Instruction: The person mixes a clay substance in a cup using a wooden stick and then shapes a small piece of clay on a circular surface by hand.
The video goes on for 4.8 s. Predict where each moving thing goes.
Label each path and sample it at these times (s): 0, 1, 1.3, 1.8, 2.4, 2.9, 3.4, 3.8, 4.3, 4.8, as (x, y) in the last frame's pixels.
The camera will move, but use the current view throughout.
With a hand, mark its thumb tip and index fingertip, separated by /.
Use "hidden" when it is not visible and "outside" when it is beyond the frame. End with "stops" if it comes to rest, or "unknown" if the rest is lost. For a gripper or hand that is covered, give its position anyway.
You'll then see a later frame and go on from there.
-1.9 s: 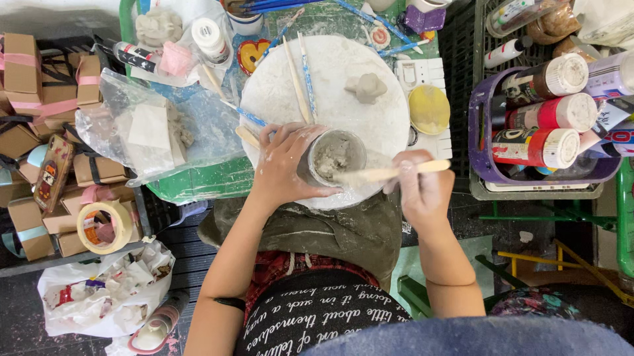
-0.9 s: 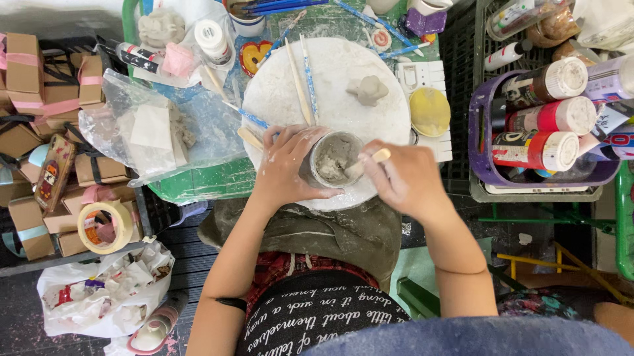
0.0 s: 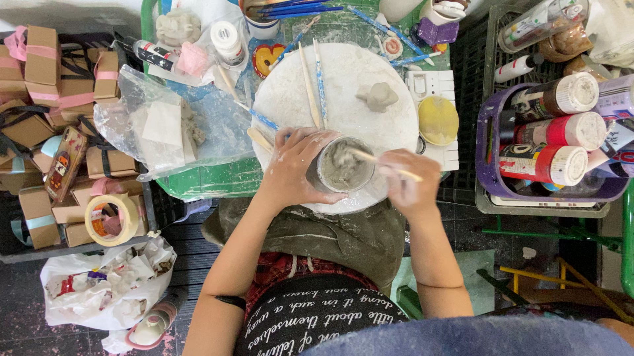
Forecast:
flat wooden mixing stick: (384, 165) (366, 179) (389, 166) (382, 155) (375, 169) (381, 169) (370, 169) (385, 162) (369, 159) (383, 161)
left hand: (340, 199)/(334, 135) (337, 200)/(332, 134) (336, 198)/(331, 135) (336, 200)/(332, 135) (335, 198)/(331, 134) (337, 197)/(331, 134) (334, 200)/(331, 133) (335, 199)/(332, 133) (333, 198)/(332, 134) (321, 197)/(337, 133)
right hand: (385, 164)/(378, 160) (365, 177)/(366, 174) (395, 161)/(391, 157) (385, 149)/(382, 147) (373, 168)/(375, 165) (374, 168)/(377, 164) (373, 169)/(361, 166) (381, 163)/(385, 160) (375, 160)/(369, 156) (376, 162)/(389, 156)

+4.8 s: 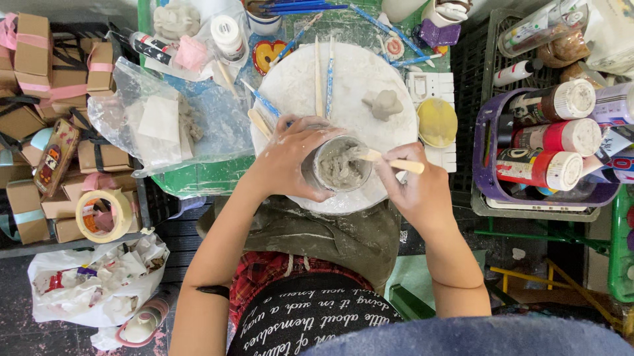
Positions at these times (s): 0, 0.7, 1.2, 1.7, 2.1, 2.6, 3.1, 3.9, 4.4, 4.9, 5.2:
clear plastic cup of grey clay: (341, 163) (341, 162) (348, 161) (344, 164) (353, 161) (340, 159) (339, 159) (326, 155) stops
flat wooden mixing stick: (388, 161) (374, 146) (388, 153) (376, 142) (389, 156) (375, 142) (371, 138) (350, 138) (330, 142) (370, 146) (378, 148)
left hand: (326, 197)/(343, 132) (321, 194)/(347, 128) (357, 193)/(326, 134) (332, 196)/(345, 127) (363, 198)/(331, 128) (337, 193)/(338, 119) (352, 191)/(306, 119) (314, 194)/(321, 113) (325, 191)/(320, 115) (328, 189)/(320, 119) (330, 190)/(322, 120)
right hand: (381, 162)/(394, 157) (366, 150)/(370, 142) (378, 154)/(388, 151) (368, 144)/(373, 138) (381, 153)/(391, 152) (372, 142)/(373, 139) (366, 138)/(371, 139) (354, 143)/(350, 136) (341, 137)/(330, 150) (376, 140)/(373, 141) (384, 141)/(381, 140)

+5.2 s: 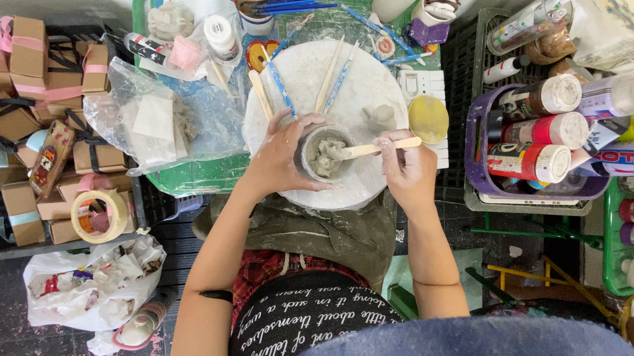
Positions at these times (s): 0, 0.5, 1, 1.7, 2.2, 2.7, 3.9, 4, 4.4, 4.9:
flat wooden mixing stick: (376, 147) (402, 150) (409, 150) (377, 165) (379, 164) (372, 163) (396, 163) (379, 169) (379, 174) (400, 163)
right hand: (382, 140)/(379, 140) (417, 141)/(411, 143) (436, 145)/(424, 145) (393, 172)/(392, 168) (401, 176)/(399, 171) (391, 178)/(389, 171) (424, 177)/(419, 173) (409, 172)/(397, 173) (404, 174)/(396, 175) (419, 172)/(415, 163)

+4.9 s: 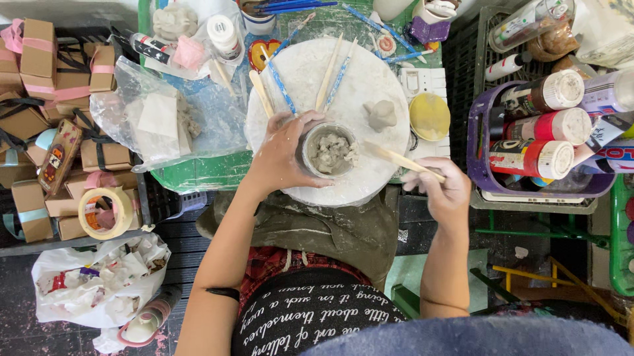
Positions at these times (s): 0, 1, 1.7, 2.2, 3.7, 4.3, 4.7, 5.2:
flat wooden mixing stick: (404, 162) (405, 144) (391, 171) (395, 163) (383, 173) (382, 146) (370, 180) (386, 154)
right hand: (423, 171)/(419, 163) (421, 153)/(422, 147) (409, 180)/(409, 176) (415, 173)/(416, 166) (409, 177)/(407, 169) (398, 153)/(397, 148) (389, 183)/(388, 180) (405, 164)/(406, 160)

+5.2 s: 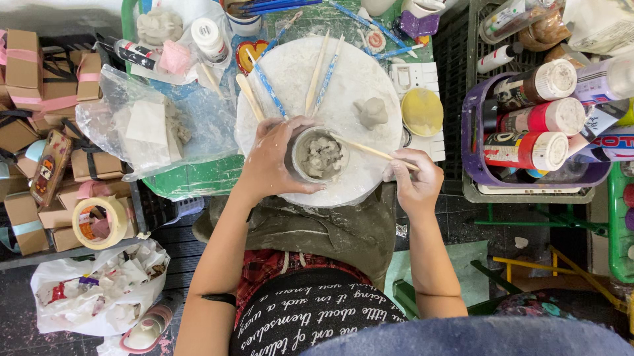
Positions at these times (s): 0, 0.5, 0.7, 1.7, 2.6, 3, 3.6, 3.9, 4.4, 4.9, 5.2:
clear plastic cup of grey clay: (319, 155) (318, 153) (317, 154) (307, 153) (306, 152) (319, 149) (335, 148) (336, 149) (333, 148) (342, 159) (343, 157)
flat wooden mixing stick: (374, 151) (367, 155) (377, 162) (368, 149) (357, 175) (382, 164) (371, 183) (384, 171) (381, 161) (389, 149) (394, 165)
left hand: (320, 190)/(310, 121) (319, 189)/(310, 122) (318, 188)/(310, 122) (301, 186)/(305, 124) (303, 183)/(302, 122) (324, 181)/(301, 122) (347, 180)/(318, 120) (348, 182)/(319, 120) (345, 182)/(317, 120) (342, 190)/(332, 130) (339, 189)/(333, 129)
right hand: (394, 161)/(394, 156) (392, 163)/(394, 160) (402, 170)/(401, 165) (381, 156)/(379, 148) (374, 181)/(371, 174) (397, 170)/(392, 165) (391, 193)/(388, 187) (404, 182)/(405, 176) (404, 172)/(407, 170) (431, 175)/(413, 155) (432, 187)/(415, 168)

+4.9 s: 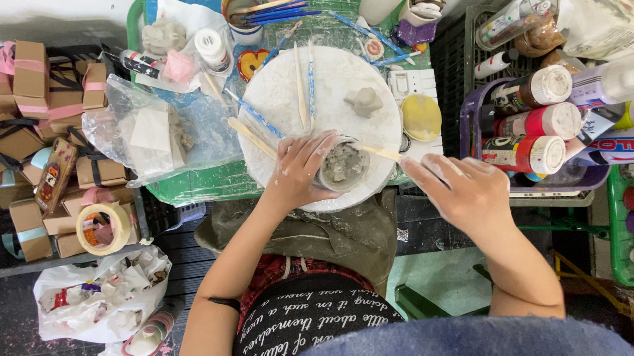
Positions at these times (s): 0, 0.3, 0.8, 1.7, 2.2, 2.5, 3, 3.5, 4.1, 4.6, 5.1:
flat wooden mixing stick: (386, 154) (392, 170) (380, 161) (381, 166) (390, 170) (357, 184) (377, 174) (355, 191) (387, 172) (367, 169) (385, 181)
right hand: (428, 179)/(410, 160) (430, 191)/(413, 172) (413, 189)/(396, 165) (406, 176)/(401, 171) (423, 173)/(417, 171) (368, 207)/(365, 192) (384, 180)/(389, 175) (387, 189)/(378, 197) (403, 168)/(393, 171) (377, 171)/(373, 171) (378, 190)/(388, 180)

